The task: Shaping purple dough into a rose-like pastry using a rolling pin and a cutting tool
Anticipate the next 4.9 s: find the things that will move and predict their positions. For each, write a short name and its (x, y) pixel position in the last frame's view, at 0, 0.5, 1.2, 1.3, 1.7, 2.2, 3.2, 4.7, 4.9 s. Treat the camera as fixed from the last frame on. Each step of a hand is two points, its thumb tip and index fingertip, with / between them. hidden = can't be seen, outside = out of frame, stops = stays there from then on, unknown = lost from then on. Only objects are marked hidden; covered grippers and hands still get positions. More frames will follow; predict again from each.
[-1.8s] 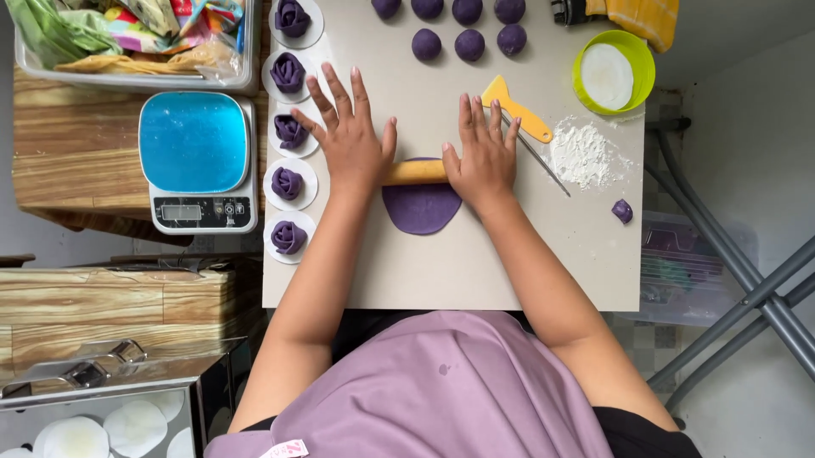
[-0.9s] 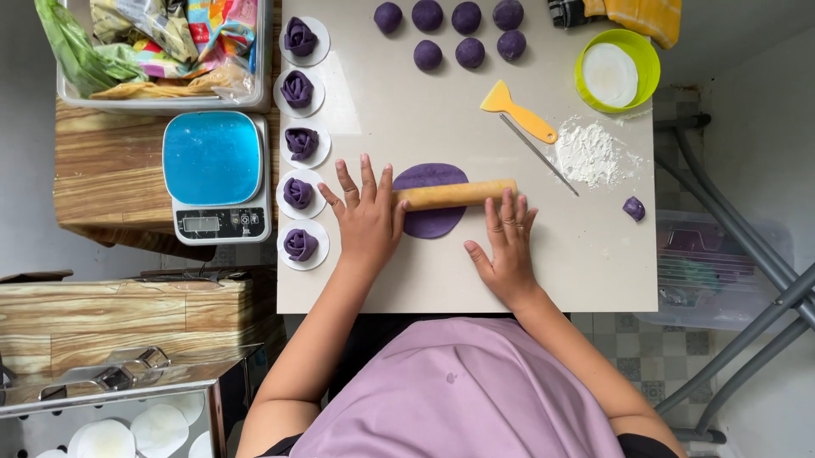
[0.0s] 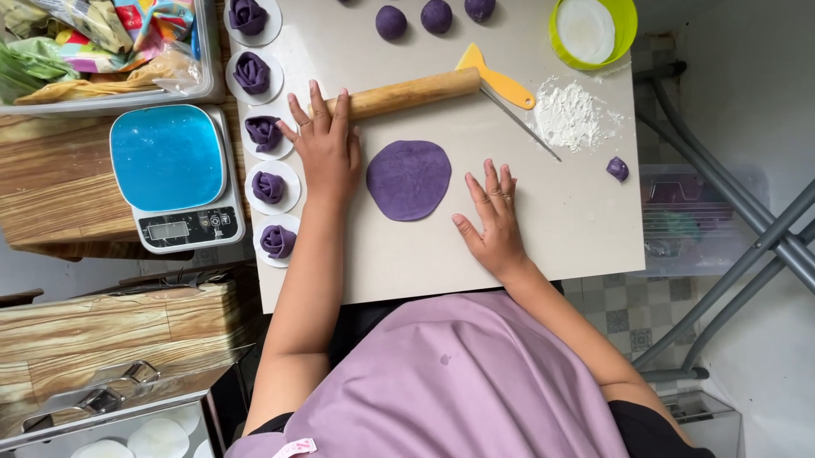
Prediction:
yellow plastic dough scraper: (495, 80) (495, 80) (495, 79) (499, 82) (596, 135) (576, 139) (591, 118) (423, 177) (420, 174)
right hand: (456, 215)/(468, 178) (529, 139)/(538, 113) (497, 99)/(518, 100) (503, 96)/(520, 102) (597, 143)/(601, 139) (578, 149)/(575, 141) (587, 111)/(593, 114) (420, 179)/(415, 177) (413, 179)/(411, 177)

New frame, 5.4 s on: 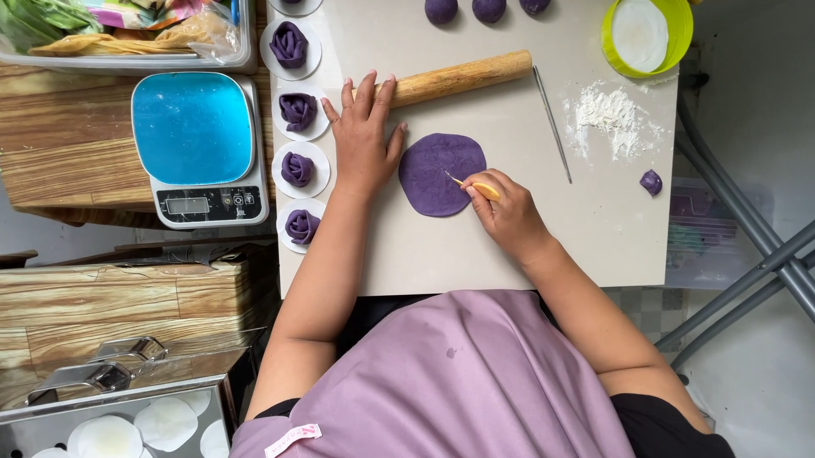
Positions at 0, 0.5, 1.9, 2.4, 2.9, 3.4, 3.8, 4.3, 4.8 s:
yellow plastic dough scraper: (479, 188) (507, 207) (504, 141) (510, 142) (473, 152) (468, 153) (475, 149) (519, 112) (486, 143)
right hand: (471, 188)/(465, 187) (495, 209)/(492, 206) (492, 140)/(496, 141) (494, 145)/(509, 138) (462, 155)/(474, 147) (457, 158)/(465, 151) (461, 153)/(470, 148) (502, 130)/(503, 125) (470, 142)/(470, 128)

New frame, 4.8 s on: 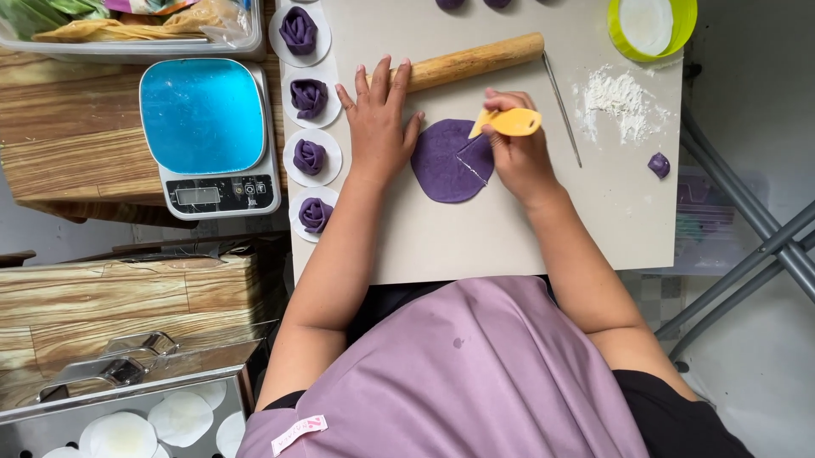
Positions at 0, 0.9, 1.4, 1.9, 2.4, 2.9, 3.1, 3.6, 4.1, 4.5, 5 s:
wooden rolling pin: (461, 65) (461, 65) (461, 66) (464, 59) (475, 56) stops
yellow plastic dough scraper: (504, 122) (463, 123) (461, 106) (482, 112) (479, 134) (471, 143) (464, 141) (445, 124) (445, 113) (432, 99) (421, 99)
left hand: (419, 113)/(407, 64) (420, 112)/(406, 62) (395, 100)/(388, 60) (404, 97)/(390, 58) (450, 132)/(452, 95) (459, 143)/(463, 121) (452, 135)/(456, 118) (438, 126)/(437, 119) (448, 128)/(455, 129) (439, 125)/(431, 104) (419, 110)/(420, 111)
right hand: (488, 121)/(489, 107) (453, 130)/(445, 110) (455, 115)/(444, 95) (460, 115)/(457, 93) (454, 138)/(461, 104) (449, 147)/(457, 117) (458, 146)/(472, 111) (519, 106)/(540, 84) stops

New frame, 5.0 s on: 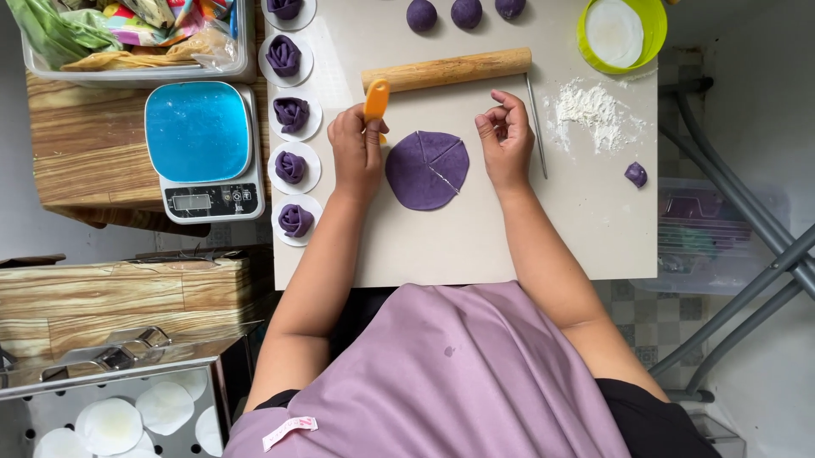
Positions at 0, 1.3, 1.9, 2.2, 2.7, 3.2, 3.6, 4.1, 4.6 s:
yellow plastic dough scraper: (377, 108) (366, 154) (380, 158) (401, 162) (403, 156) (404, 154) (385, 149) (400, 162) (409, 162)
left hand: (375, 118)/(378, 119) (383, 151)/(374, 133) (397, 156)/(392, 151) (413, 161)/(405, 161) (411, 154)/(404, 152) (411, 152)/(404, 153) (392, 148)/(383, 143) (415, 170)/(409, 178) (419, 168)/(412, 180)

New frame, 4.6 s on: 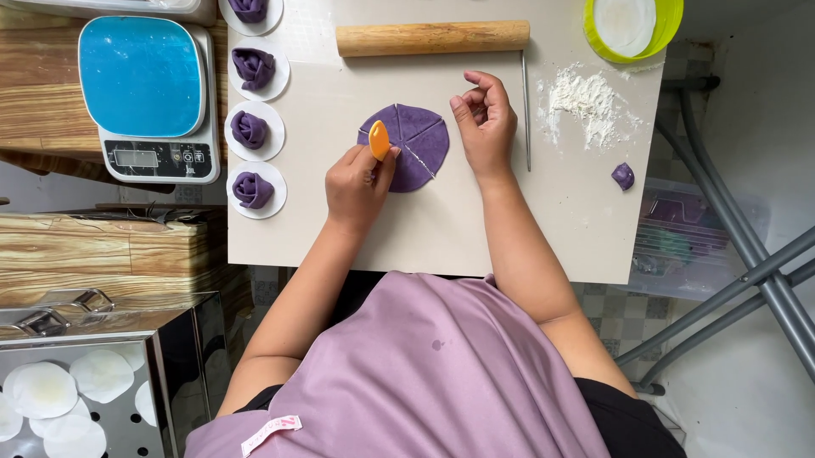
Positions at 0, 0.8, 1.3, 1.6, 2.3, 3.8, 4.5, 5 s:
yellow plastic dough scraper: (379, 142) (377, 192) (423, 183) (431, 190) (468, 83) (461, 85) stops
left hand: (390, 150)/(382, 163) (382, 191)/(375, 199) (429, 204)/(420, 220) (440, 204)/(432, 214) (379, 128)/(365, 108) (386, 126)/(391, 112) (369, 135)/(372, 123) (375, 148)/(379, 132)
right hand: (454, 98)/(467, 79) (453, 103)/(464, 85) (437, 191)/(414, 139) (417, 161)/(417, 163) (503, 93)/(514, 84) (390, 130)/(398, 122) (392, 124)/(401, 124) (396, 134)/(397, 129)

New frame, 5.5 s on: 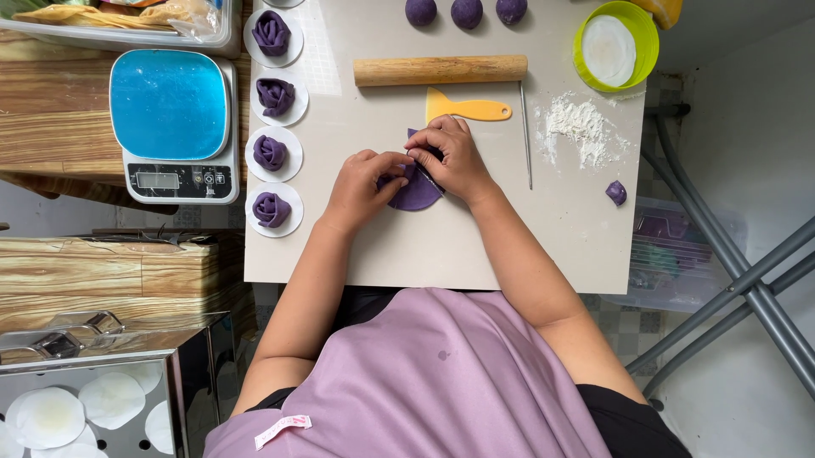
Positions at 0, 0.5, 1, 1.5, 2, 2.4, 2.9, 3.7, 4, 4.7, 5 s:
left hand: (403, 178)/(409, 161) (401, 179)/(405, 158) (403, 176)/(399, 150) (410, 170)/(402, 159) (408, 162)/(401, 164) (406, 161)/(403, 159) (403, 162)/(403, 161) (412, 168)/(410, 150) (400, 160)/(400, 142) (378, 137)/(386, 130) (374, 103)/(377, 100)
right hand: (408, 150)/(409, 148) (410, 149)/(410, 145) (411, 157)/(410, 144) (414, 156)/(418, 152) (416, 159)/(419, 156) (417, 159)/(422, 159) (420, 166)/(427, 168) (415, 164)/(433, 171) (440, 134)/(447, 146) (432, 140)/(428, 130) (442, 134)/(436, 127)

